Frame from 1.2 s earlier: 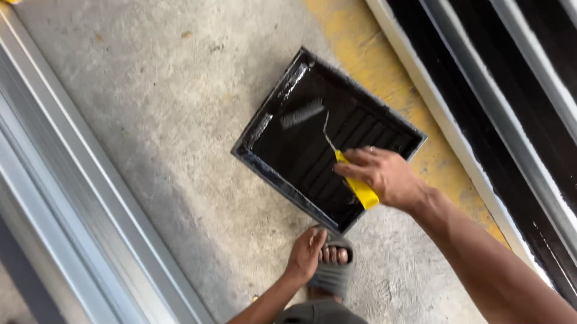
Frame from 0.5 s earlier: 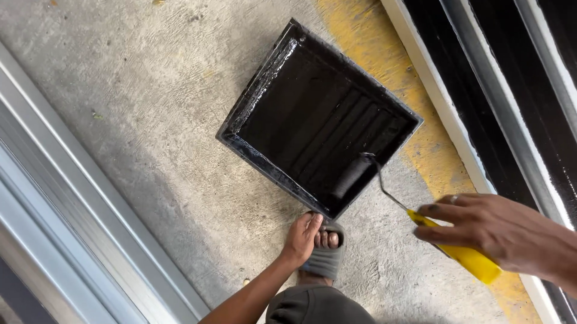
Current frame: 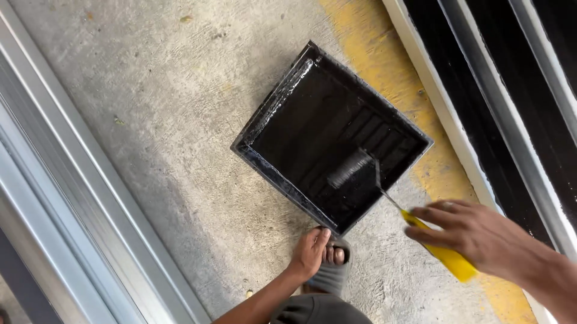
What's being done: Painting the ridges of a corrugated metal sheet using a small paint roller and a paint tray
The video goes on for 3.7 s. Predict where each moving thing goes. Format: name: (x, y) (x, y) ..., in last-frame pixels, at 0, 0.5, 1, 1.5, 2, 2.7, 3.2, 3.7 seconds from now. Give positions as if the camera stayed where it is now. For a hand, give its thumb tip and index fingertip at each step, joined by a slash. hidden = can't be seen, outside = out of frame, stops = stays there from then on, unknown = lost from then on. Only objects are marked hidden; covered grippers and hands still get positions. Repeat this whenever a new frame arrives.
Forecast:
small paint roller with yellow handle: (403, 213) (337, 138) (377, 155) (401, 186) outside outside outside outside
black paint tray: (329, 140) (331, 141) (329, 142) (325, 139) (314, 140) (308, 141) stops
left hand: (327, 229)/(322, 248) (329, 228)/(323, 245) (327, 230)/(322, 248) (324, 229)/(324, 242) (343, 242)/(348, 247) (362, 280)/(366, 262) (356, 276)/(362, 258) (510, 246)/(506, 229)
right hand: (435, 239)/(405, 229) (354, 160)/(336, 151) (397, 180)/(377, 168) (415, 210)/(397, 198) outside outside outside outside

